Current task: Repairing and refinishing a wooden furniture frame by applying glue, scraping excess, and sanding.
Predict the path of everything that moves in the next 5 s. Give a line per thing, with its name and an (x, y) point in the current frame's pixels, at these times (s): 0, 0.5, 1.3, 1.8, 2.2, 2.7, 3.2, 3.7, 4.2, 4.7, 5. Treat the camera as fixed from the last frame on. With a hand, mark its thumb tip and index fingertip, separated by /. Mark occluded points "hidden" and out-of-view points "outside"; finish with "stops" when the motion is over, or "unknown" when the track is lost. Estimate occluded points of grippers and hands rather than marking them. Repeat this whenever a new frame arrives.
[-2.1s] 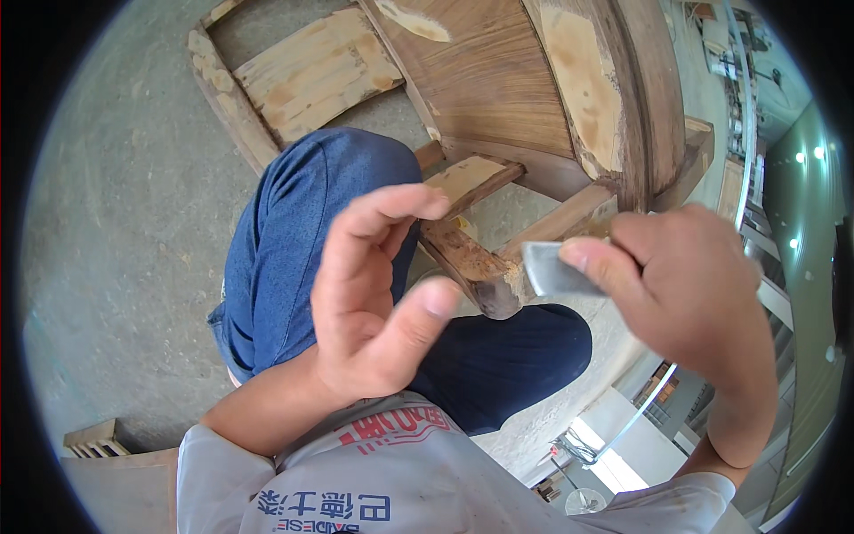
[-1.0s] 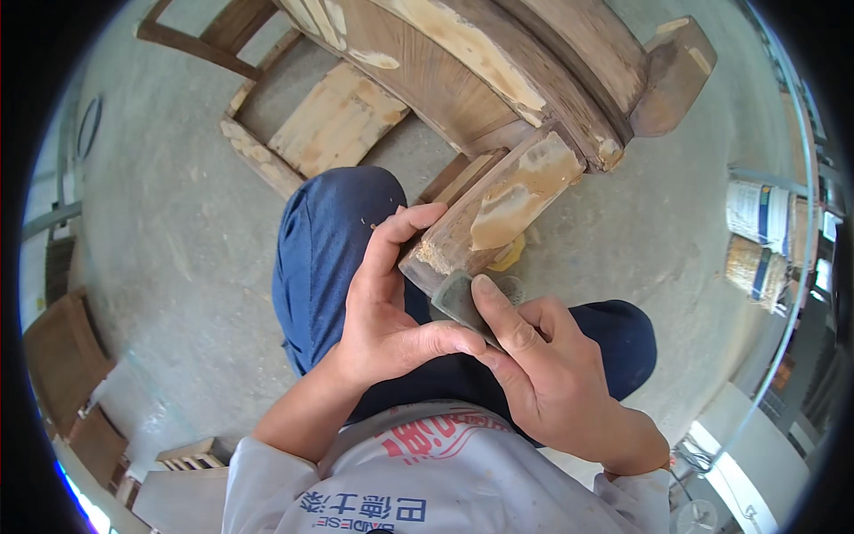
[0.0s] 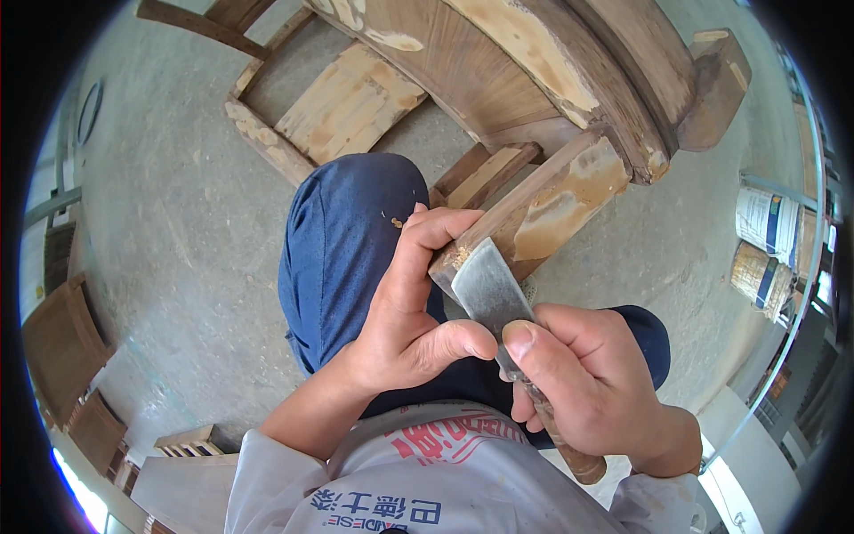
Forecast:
wooden-handled scraper knife: (515, 340) (523, 343) (515, 337) (508, 313) (582, 307) (584, 294) (581, 276) (586, 289) (571, 270) (544, 251) (569, 304)
left hand: (509, 384)/(481, 222) (514, 387)/(486, 227) (512, 389)/(482, 227) (510, 370)/(483, 227) (517, 339)/(484, 227) (514, 312)/(482, 232) (516, 303)/(482, 235) (512, 301)/(485, 238) (508, 294)/(484, 242) (493, 275)/(483, 239) (476, 246)/(461, 215)
right hand: (520, 350)/(519, 390) (526, 348)/(524, 394) (530, 355)/(523, 397) (526, 326)/(507, 351) (558, 326)/(544, 275) (556, 327)/(533, 275) (559, 313)/(534, 260) (559, 310)/(536, 259) (549, 296)/(522, 246) (570, 286)/(549, 224) (578, 331)/(557, 298)

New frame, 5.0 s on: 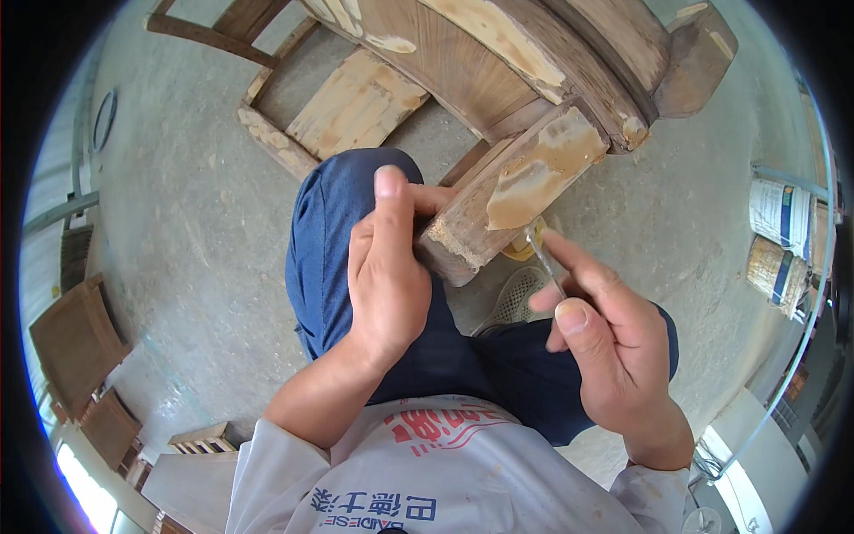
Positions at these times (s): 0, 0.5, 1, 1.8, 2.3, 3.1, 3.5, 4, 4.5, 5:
wooden-handled scraper knife: (555, 278) (531, 325) (588, 405) (612, 236) (601, 191) (597, 192) (600, 193) (600, 197) (603, 209) (617, 234)
left hand: (460, 225)/(450, 199) (478, 370)/(433, 305) (511, 366)/(527, 365) (489, 285)/(449, 199) (471, 269)/(449, 200) (456, 265)/(449, 195) (455, 266)/(451, 194) (496, 281)/(453, 196) (501, 288)/(452, 196) (497, 293)/(451, 196)
right hand: (565, 306)/(543, 272) (545, 326)/(532, 329) (532, 398)/(537, 351) (511, 252)/(497, 241) (501, 228)/(490, 225) (498, 219)/(492, 217) (497, 219)/(494, 215) (500, 231)/(494, 227) (502, 244)/(495, 236) (515, 252)/(505, 246)

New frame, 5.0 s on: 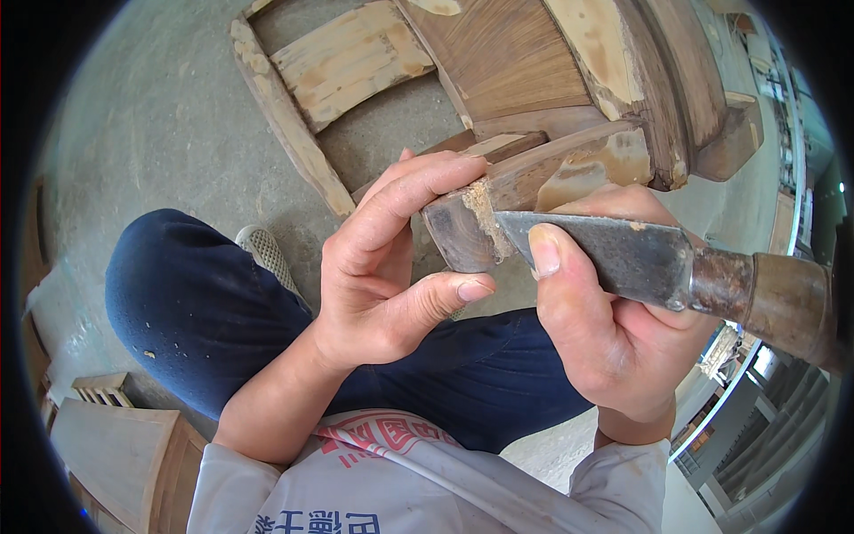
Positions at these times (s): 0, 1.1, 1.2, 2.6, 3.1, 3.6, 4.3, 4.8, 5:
wooden-handled scraper knife: (674, 271) (650, 345) (650, 344) (467, 416) (391, 386) (377, 373) (375, 372) (384, 367) (388, 370)
left hand: (492, 296)/(476, 170) (487, 296)/(475, 175) (491, 295)/(477, 171) (445, 334)/(443, 313) (406, 232)/(405, 280) (409, 234)/(401, 283) (411, 228)/(405, 285) (431, 216)/(444, 176) (420, 271)/(454, 200)
right hand: (550, 257)/(546, 247) (544, 288)/(546, 272) (544, 287)/(548, 270) (474, 329)/(490, 310) (409, 311)/(423, 283) (394, 298)/(401, 289) (396, 297)/(400, 296) (401, 303)/(406, 302) (405, 303)/(407, 309)

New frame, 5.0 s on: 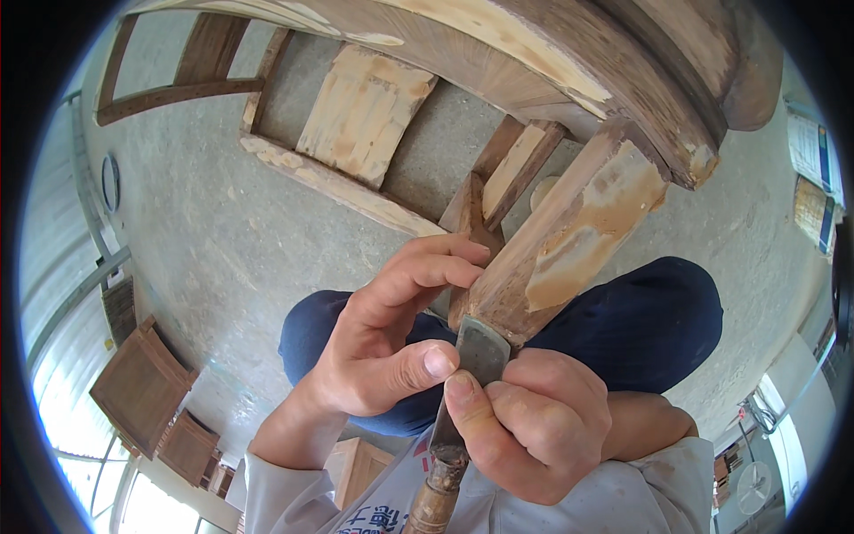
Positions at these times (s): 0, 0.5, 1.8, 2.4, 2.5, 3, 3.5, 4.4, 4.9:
wooden-handled scraper knife: (450, 434) (457, 432) (444, 434) (452, 451) (449, 448) (450, 445) (450, 443) (444, 441) (441, 437)
left hand: (462, 359)/(478, 278) (470, 357)/(481, 280) (451, 318)/(430, 362) (448, 385)/(491, 282) (448, 388)/(496, 283) (459, 392)/(508, 294) (463, 380)/(503, 292) (455, 376)/(493, 300) (456, 376)/(494, 303)
right hand: (460, 381)/(455, 393) (466, 376)/(464, 391) (476, 428)/(443, 408) (474, 399)/(428, 418) (478, 383)/(433, 407) (470, 369)/(439, 401) (468, 367)/(439, 406) (462, 365)/(427, 399) (466, 364)/(426, 396)

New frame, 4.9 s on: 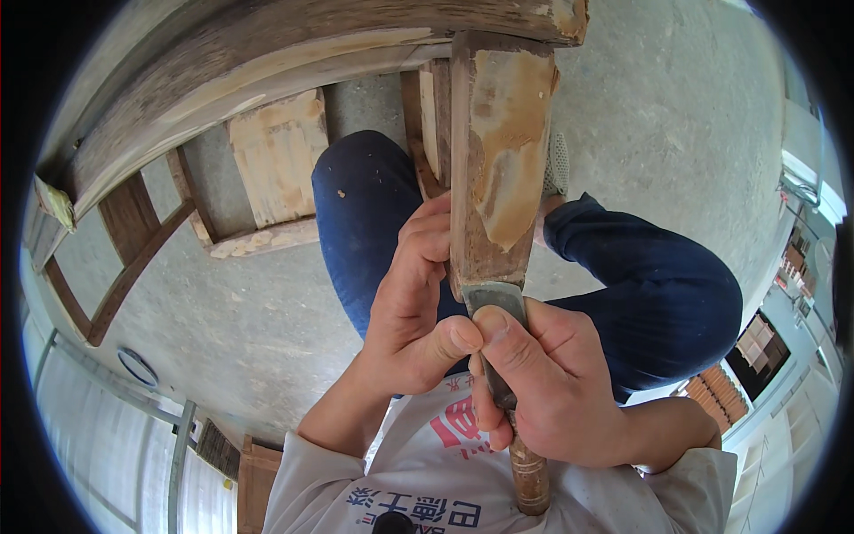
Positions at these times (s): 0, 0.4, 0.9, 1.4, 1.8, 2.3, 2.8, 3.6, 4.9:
wooden-handled scraper knife: (503, 392) (497, 390) (516, 390) (520, 389) (525, 389) (522, 388) (526, 384) (540, 382) (544, 381)
left hand: (484, 336)/(486, 249) (476, 327)/(480, 239) (489, 331)/(482, 237) (493, 329)/(478, 239) (500, 332)/(480, 247) (497, 333)/(476, 255) (497, 334)/(467, 244) (507, 329)/(466, 244) (510, 325)/(454, 226)

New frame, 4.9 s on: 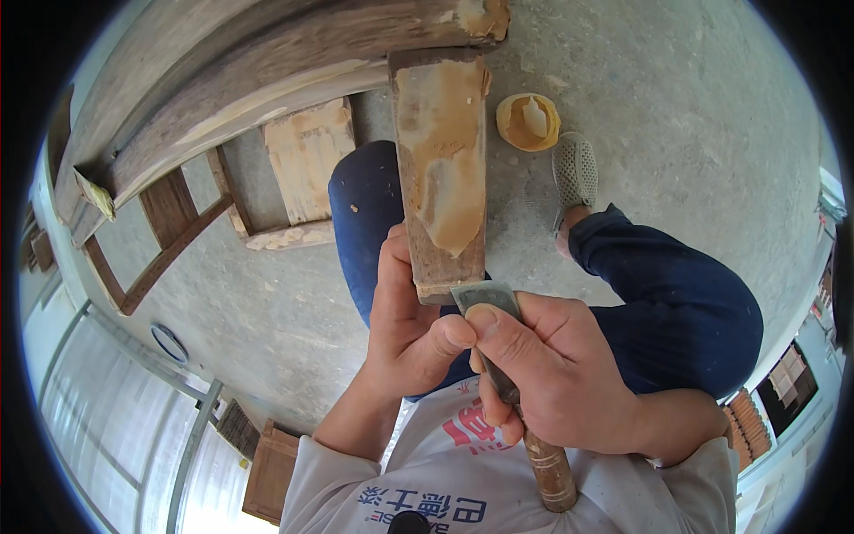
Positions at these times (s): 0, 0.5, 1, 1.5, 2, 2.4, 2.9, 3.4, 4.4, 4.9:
wooden-handled scraper knife: (508, 390) (562, 392) (546, 383) (519, 370) (495, 390) (496, 396) (491, 395) (482, 390) (585, 380) (613, 258)
left hand: (479, 329)/(444, 231) (466, 307)/(438, 218) (461, 270)/(440, 213) (471, 320)/(453, 220) (465, 330)/(461, 222) (467, 335)/(471, 230) (469, 327)/(473, 231) (451, 327)/(467, 226) (479, 272)/(427, 202) (457, 266)/(410, 226)
right hand: (475, 326)/(461, 365) (525, 335)/(524, 363) (526, 408)/(520, 376) (517, 336)/(493, 371) (494, 339)/(467, 380) (476, 322)/(465, 363) (466, 325)/(464, 371) (459, 320)/(455, 364) (570, 367)/(536, 348) (607, 291)/(566, 244)

